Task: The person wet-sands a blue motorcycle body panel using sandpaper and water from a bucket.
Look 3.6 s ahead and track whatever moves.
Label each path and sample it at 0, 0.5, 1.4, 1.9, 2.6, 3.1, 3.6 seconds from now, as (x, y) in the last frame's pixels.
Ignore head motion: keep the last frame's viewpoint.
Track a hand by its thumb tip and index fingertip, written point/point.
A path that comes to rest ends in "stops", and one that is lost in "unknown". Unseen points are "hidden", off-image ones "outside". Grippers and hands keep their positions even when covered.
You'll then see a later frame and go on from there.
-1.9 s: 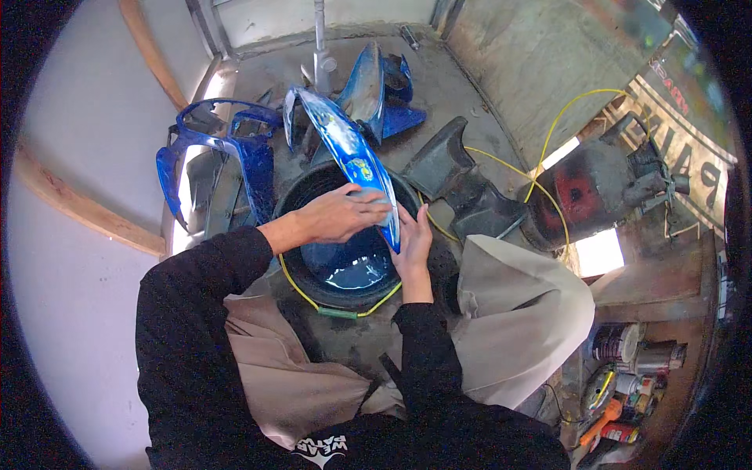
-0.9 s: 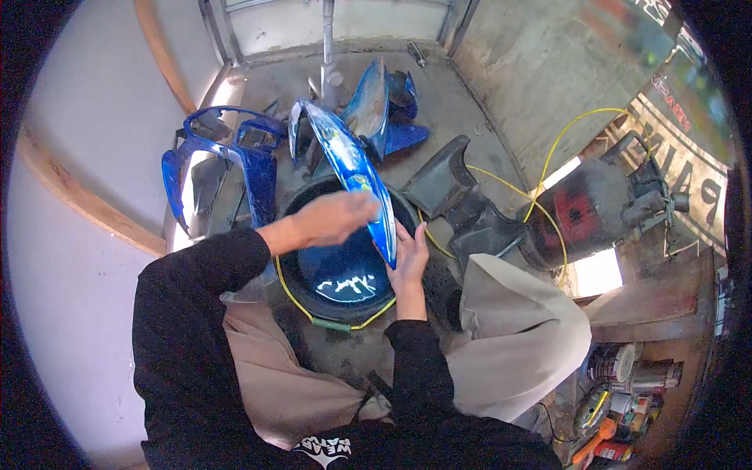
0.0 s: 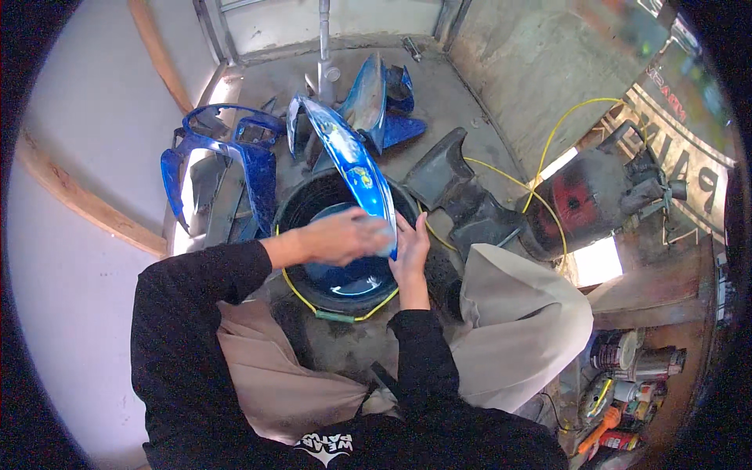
round grey-blue sandpaper: (387, 239) (375, 215) (358, 181) (360, 193) (371, 200) (355, 179) (358, 182)
left hand: (361, 249)/(386, 239) (358, 228)/(383, 218) (345, 195)/(364, 179) (349, 212)/(371, 196) (350, 213)/(378, 197) (342, 197)/(363, 178) (342, 200)/(362, 178)

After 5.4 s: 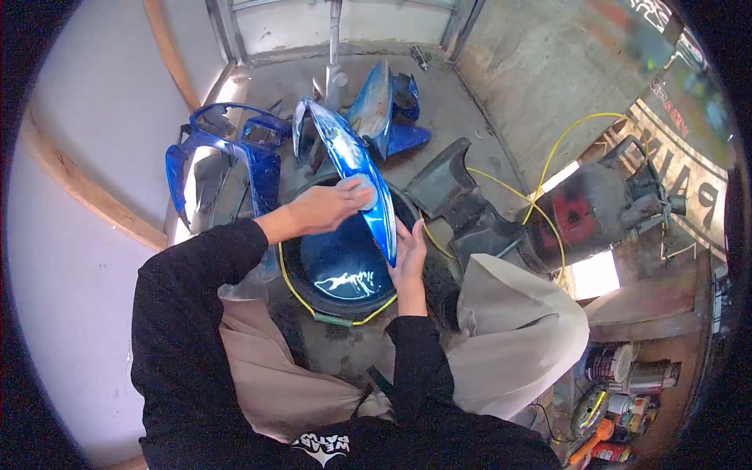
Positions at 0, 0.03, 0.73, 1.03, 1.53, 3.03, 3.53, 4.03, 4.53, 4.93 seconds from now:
round grey-blue sandpaper: (367, 194) (368, 197) (391, 253) (377, 221) (390, 250) (379, 229) (389, 255) (378, 226) (362, 186) (356, 174)
left hand: (355, 215)/(378, 198) (356, 218)/(379, 202) (360, 252)/(388, 243) (358, 231)/(382, 217) (363, 252)/(388, 244) (355, 240)/(382, 229) (358, 250)/(386, 246) (356, 233)/(380, 225) (349, 207)/(369, 191) (351, 193)/(363, 179)

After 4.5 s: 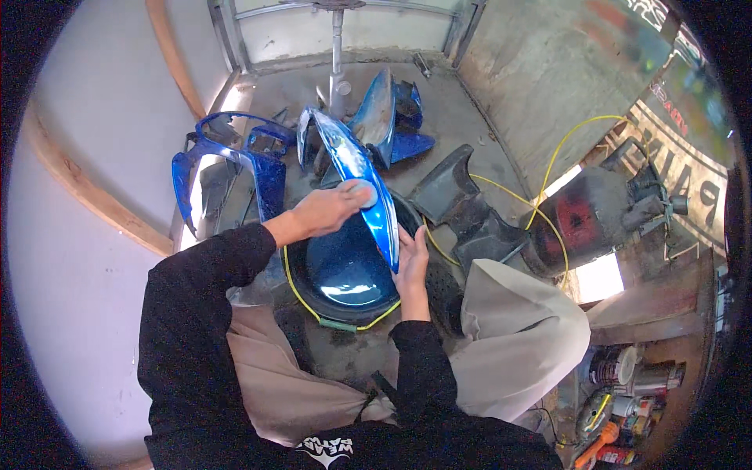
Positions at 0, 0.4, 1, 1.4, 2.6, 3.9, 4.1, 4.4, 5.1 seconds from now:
long blue motorcycle body panel with sticker: (356, 168) (357, 167) (363, 170) (362, 170) (346, 165) (346, 164) (351, 165) (340, 159) (364, 166)
round grey-blue sandpaper: (365, 194) (360, 183) (369, 213) (370, 215) (354, 187) (362, 189) (370, 195) (354, 180) (387, 223)
left hand: (353, 214)/(373, 199) (355, 201)/(367, 187) (388, 224)/(380, 210) (384, 225)/(377, 208) (372, 201)/(364, 188) (376, 202)/(369, 189) (373, 205)/(368, 190) (369, 191)/(364, 176) (392, 234)/(389, 213)
right hand: (425, 222)/(388, 217) (424, 222)/(388, 217) (413, 225)/(394, 221) (395, 234)/(395, 223) (383, 232)/(385, 221) (381, 231)/(385, 219) (377, 231)/(380, 219) (378, 231)/(381, 219) (404, 225)/(400, 209)

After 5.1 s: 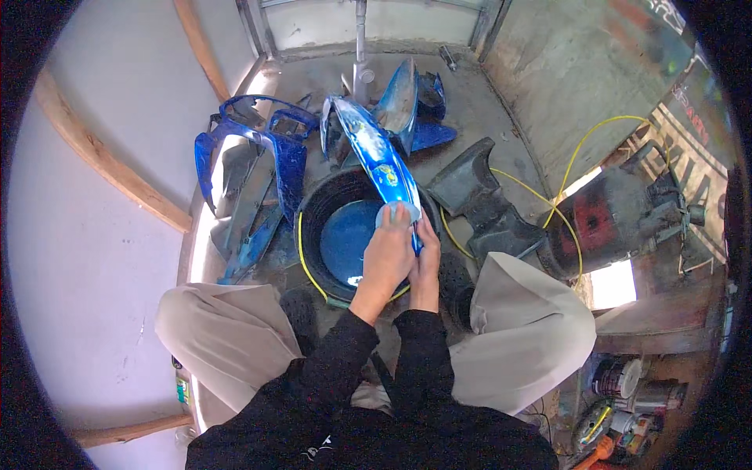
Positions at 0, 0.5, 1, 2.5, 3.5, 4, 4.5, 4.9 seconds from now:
round grey-blue sandpaper: (398, 213) (396, 219) (402, 211) (400, 230) (409, 211) (398, 201) stops
left hand: (403, 223)/(401, 203) (407, 230)/(398, 205) (407, 222)/(400, 201) (414, 243)/(409, 219) (411, 229)/(414, 210) (408, 215)/(412, 197) (402, 215)/(405, 197) (401, 215)/(405, 201)
right hand: (416, 216)/(413, 200) (412, 216)/(411, 204) (410, 217)/(410, 203) (440, 214)/(407, 205) (448, 217)/(409, 207) stops

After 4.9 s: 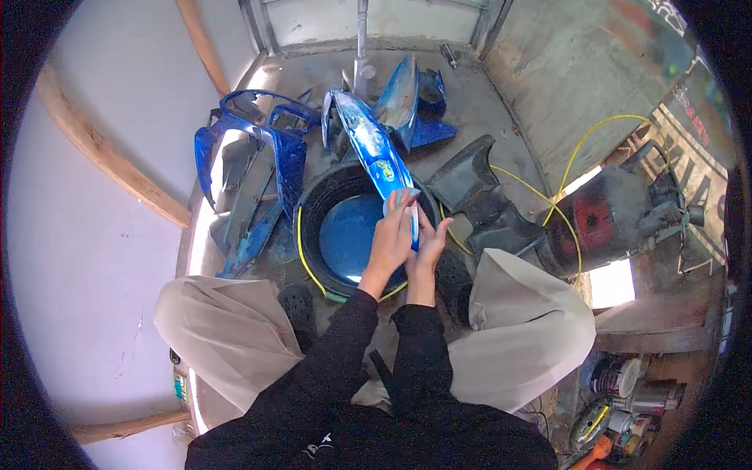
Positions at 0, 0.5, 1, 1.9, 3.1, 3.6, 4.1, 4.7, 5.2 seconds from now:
round grey-blue sandpaper: (403, 197) (410, 203) (407, 211) (402, 193) (412, 206) (418, 198) (403, 189) (392, 182) (389, 180)
left hand: (409, 210)/(413, 196) (417, 215)/(419, 196) (412, 222)/(414, 201) (411, 206)/(416, 193) (422, 217)/(421, 196) (421, 210)/(420, 191) (413, 202)/(413, 187) (403, 196)/(405, 180) (404, 192)/(404, 176)

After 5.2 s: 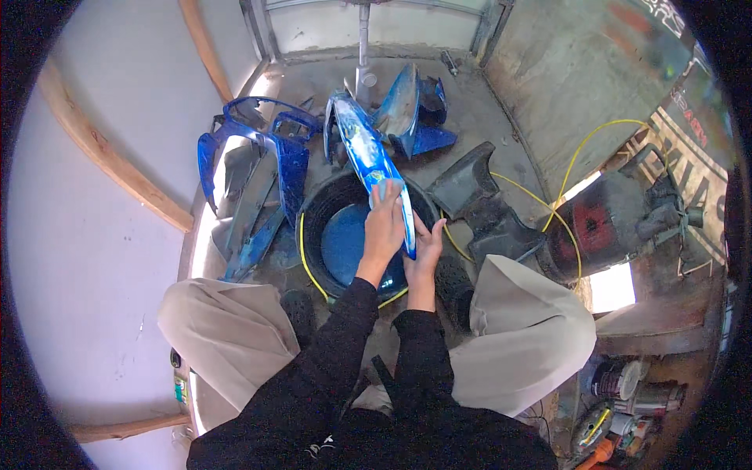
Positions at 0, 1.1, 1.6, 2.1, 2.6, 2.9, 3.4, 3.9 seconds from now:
round grey-blue sandpaper: (388, 189) (401, 212) (400, 210) (399, 210) (392, 203) (398, 207) (410, 213) (409, 217)
left hand: (402, 202)/(402, 186) (419, 223)/(419, 204) (415, 223)/(414, 205) (412, 223)/(412, 205) (407, 217)/(405, 198) (409, 219)/(408, 200) (419, 227)/(420, 207) (417, 229)/(417, 209)

